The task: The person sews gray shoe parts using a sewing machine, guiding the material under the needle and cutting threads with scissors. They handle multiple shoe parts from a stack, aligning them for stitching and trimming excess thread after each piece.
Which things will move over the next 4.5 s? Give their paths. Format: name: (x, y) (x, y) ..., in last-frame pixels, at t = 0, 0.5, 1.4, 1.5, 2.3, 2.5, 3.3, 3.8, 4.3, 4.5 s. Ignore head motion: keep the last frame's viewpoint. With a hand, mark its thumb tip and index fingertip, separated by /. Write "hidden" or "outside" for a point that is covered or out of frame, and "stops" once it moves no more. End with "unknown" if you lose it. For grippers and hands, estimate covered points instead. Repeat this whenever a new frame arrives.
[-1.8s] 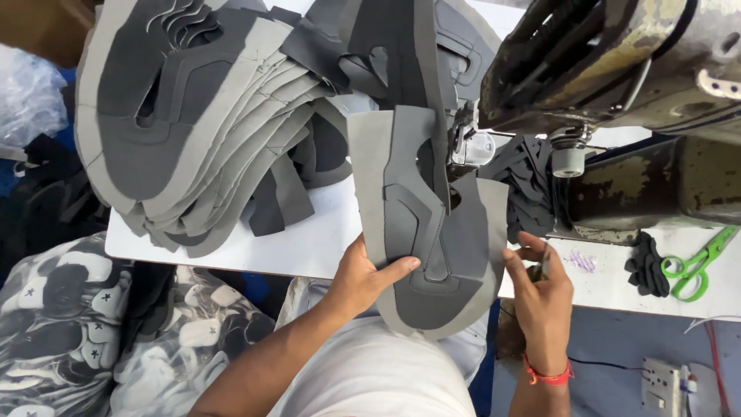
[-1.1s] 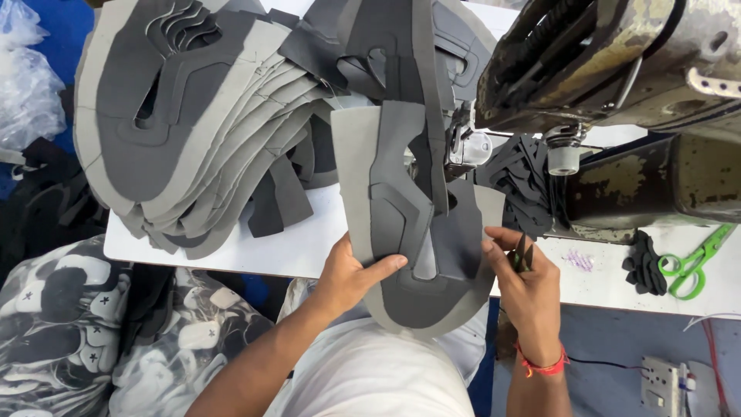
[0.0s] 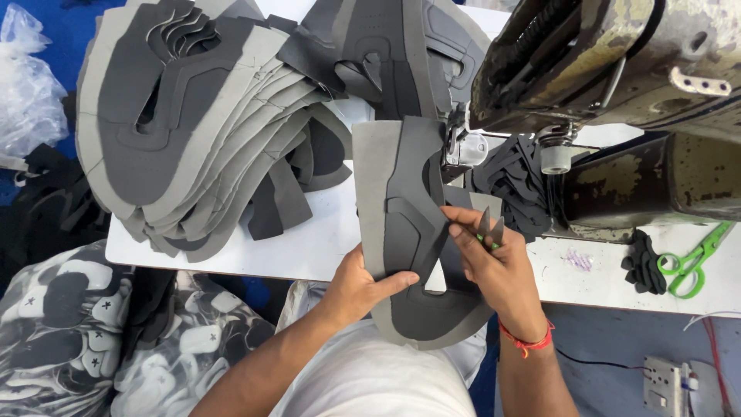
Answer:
gray shoe upper: (419, 232) (420, 232) (467, 233) (473, 231) (405, 213) (397, 203) (391, 191) (398, 166) (407, 178) (409, 185)
green thread snips: (489, 232) (479, 233) (518, 286) (519, 286) (464, 237) (454, 231) (447, 222) (444, 197) (474, 188) (478, 187)
left hand: (413, 279)/(407, 252) (416, 282)/(412, 258) (453, 261)/(447, 235) (461, 253)/(452, 231) (434, 193)/(427, 192) (428, 183)/(434, 179) (423, 178)/(411, 171) (424, 157)/(425, 156) (429, 148)/(433, 147) (432, 166)/(437, 134)
right hand: (455, 229)/(444, 213) (436, 233)/(439, 215) (474, 267)/(484, 259) (476, 268)/(486, 262) (426, 233)/(442, 240) (419, 224)/(437, 236) (415, 211)/(426, 218) (411, 185)/(420, 194) (439, 179)/(453, 186) (441, 181)/(450, 182)

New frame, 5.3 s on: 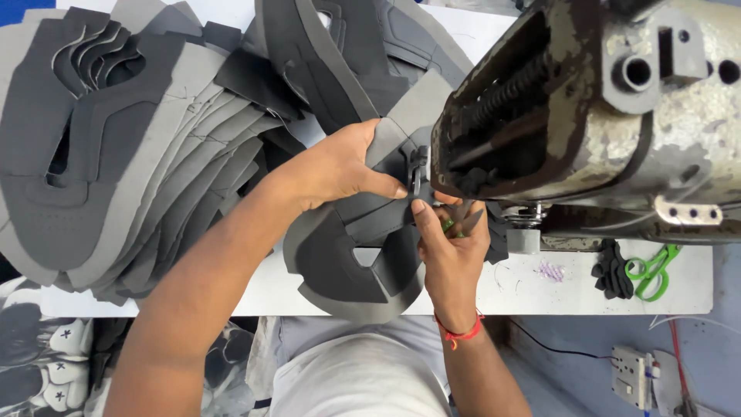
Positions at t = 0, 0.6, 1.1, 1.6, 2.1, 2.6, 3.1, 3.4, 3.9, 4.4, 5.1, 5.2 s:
gray shoe upper: (376, 214) (412, 212) (419, 215) (413, 215) (413, 212) (419, 202) (416, 205) (416, 202) (417, 176) (411, 162) (417, 178) (417, 179)
green thread snips: (460, 222) (531, 265) (540, 299) (539, 290) (534, 283) (515, 292) (511, 303) (512, 303) (522, 274) (512, 261) (451, 285) (445, 290)
dark gray shoe upper: (315, 64) (315, 64) (315, 64) (315, 64) (315, 64) (315, 64) (315, 64) (315, 64) (315, 64) (315, 64) (315, 64) (245, 79)
left hand: (401, 197)/(409, 147) (406, 188)/(381, 145) (401, 222)/(391, 191) (411, 233)/(403, 205) (408, 225)/(401, 197) (412, 214)/(400, 176) (408, 224)/(398, 186) (407, 226)/(400, 187) (414, 201)/(402, 167) (408, 190)/(403, 154) (343, 146)/(310, 102) (338, 137)/(308, 97)
right hand: (421, 205)/(440, 194) (509, 253)/(520, 231) (479, 282)/(555, 236) (478, 275)/(521, 235) (480, 267)/(504, 245) (458, 276)/(482, 253) (455, 280)/(474, 260) (455, 279)/(475, 260) (463, 252)/(482, 233) (486, 238)/(482, 234) (440, 275)/(426, 296) (432, 279)/(422, 293)

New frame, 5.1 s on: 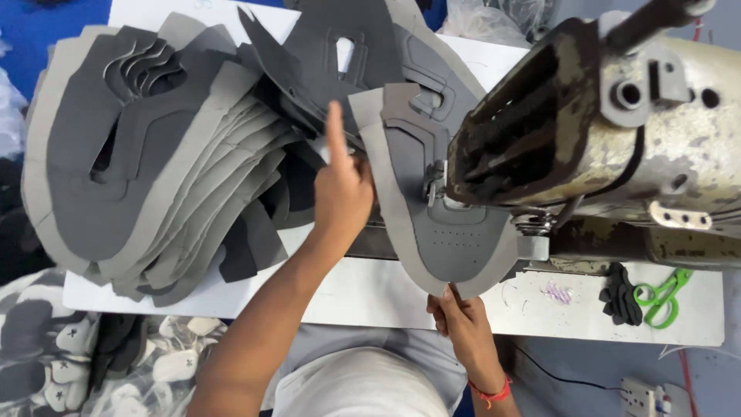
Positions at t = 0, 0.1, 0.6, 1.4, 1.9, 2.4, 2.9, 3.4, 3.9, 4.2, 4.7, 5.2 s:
gray shoe upper: (431, 191) (432, 192) (425, 206) (425, 206) (425, 207) (414, 208) (417, 208) (420, 206) (435, 210) (436, 213) (441, 199) (442, 198)
green thread snips: (456, 298) (450, 302) (363, 223) (332, 256) (453, 266) (480, 233) (486, 221) (492, 225) (503, 283) (512, 288) (525, 265) (511, 253)
dark gray shoe upper: (289, 87) (285, 91) (314, 90) (289, 59) (336, 30) stops
left hand: (366, 157)/(340, 116) (360, 149)/(337, 111) (322, 177)/(313, 135) (302, 111)/(288, 61) (424, 185)/(423, 146) (422, 199)/(429, 182) (425, 192)/(429, 182) (417, 184)/(425, 176) (419, 257)/(412, 209) (417, 268)/(412, 218) (424, 242)/(417, 195) (425, 206)/(432, 157)
right hand: (446, 287)/(431, 307) (438, 290)/(428, 303) (360, 220)/(358, 225) (310, 260)/(315, 258) (430, 247)/(456, 209) (452, 226)/(464, 199) (461, 210)/(464, 193) (471, 212)/(470, 197) (467, 279)/(490, 235) (474, 282)/(495, 238) (489, 257)/(502, 223) (476, 246)/(488, 219)

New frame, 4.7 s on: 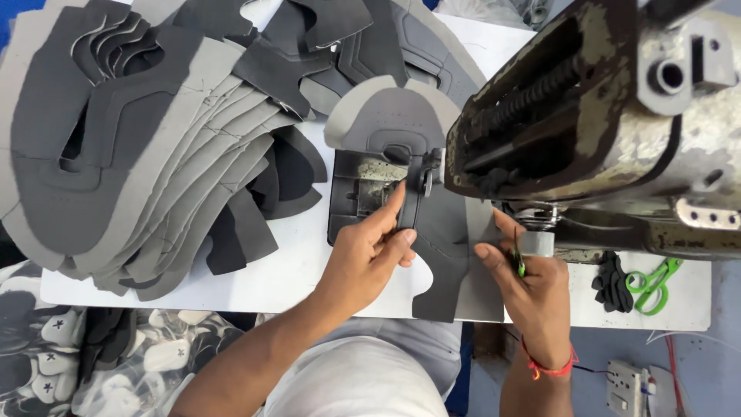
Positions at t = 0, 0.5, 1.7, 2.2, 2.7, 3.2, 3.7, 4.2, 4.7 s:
gray shoe upper: (428, 191) (429, 190) (422, 173) (416, 185) (419, 169) (439, 154) (439, 154) (540, 212) (446, 131)
green thread snips: (518, 257) (502, 245) (499, 212) (494, 218) (505, 228) (465, 276) (468, 277) (512, 269) (497, 203)
left hand: (411, 236)/(403, 186) (412, 199)/(418, 146) (407, 205)/(407, 137) (404, 158)/(454, 121) (422, 152)/(474, 107) (363, 234)/(362, 224) (383, 298)/(378, 293) stops
right hand: (480, 249)/(493, 213) (466, 238)/(479, 209) (469, 194)/(470, 198) (464, 212)/(466, 200) (481, 205)/(480, 215) (454, 262)/(443, 257) (460, 267)/(454, 251) (562, 239)/(506, 230) (563, 162)/(525, 165)

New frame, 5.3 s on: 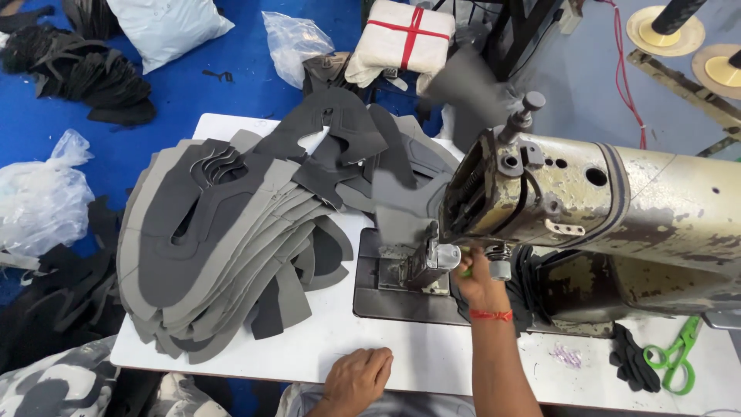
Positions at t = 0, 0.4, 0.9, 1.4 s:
gray shoe upper: (419, 191) (396, 207) stops
green thread snips: (465, 266) (464, 319) (458, 333) (487, 364)
left hand: (389, 362)/(385, 357) (387, 364)/(382, 359) (382, 330)/(382, 325) (393, 315)/(393, 312)
right hand: (481, 236)/(476, 244) (473, 298)/(450, 299) (447, 327)/(435, 326) (472, 349)/(461, 343)

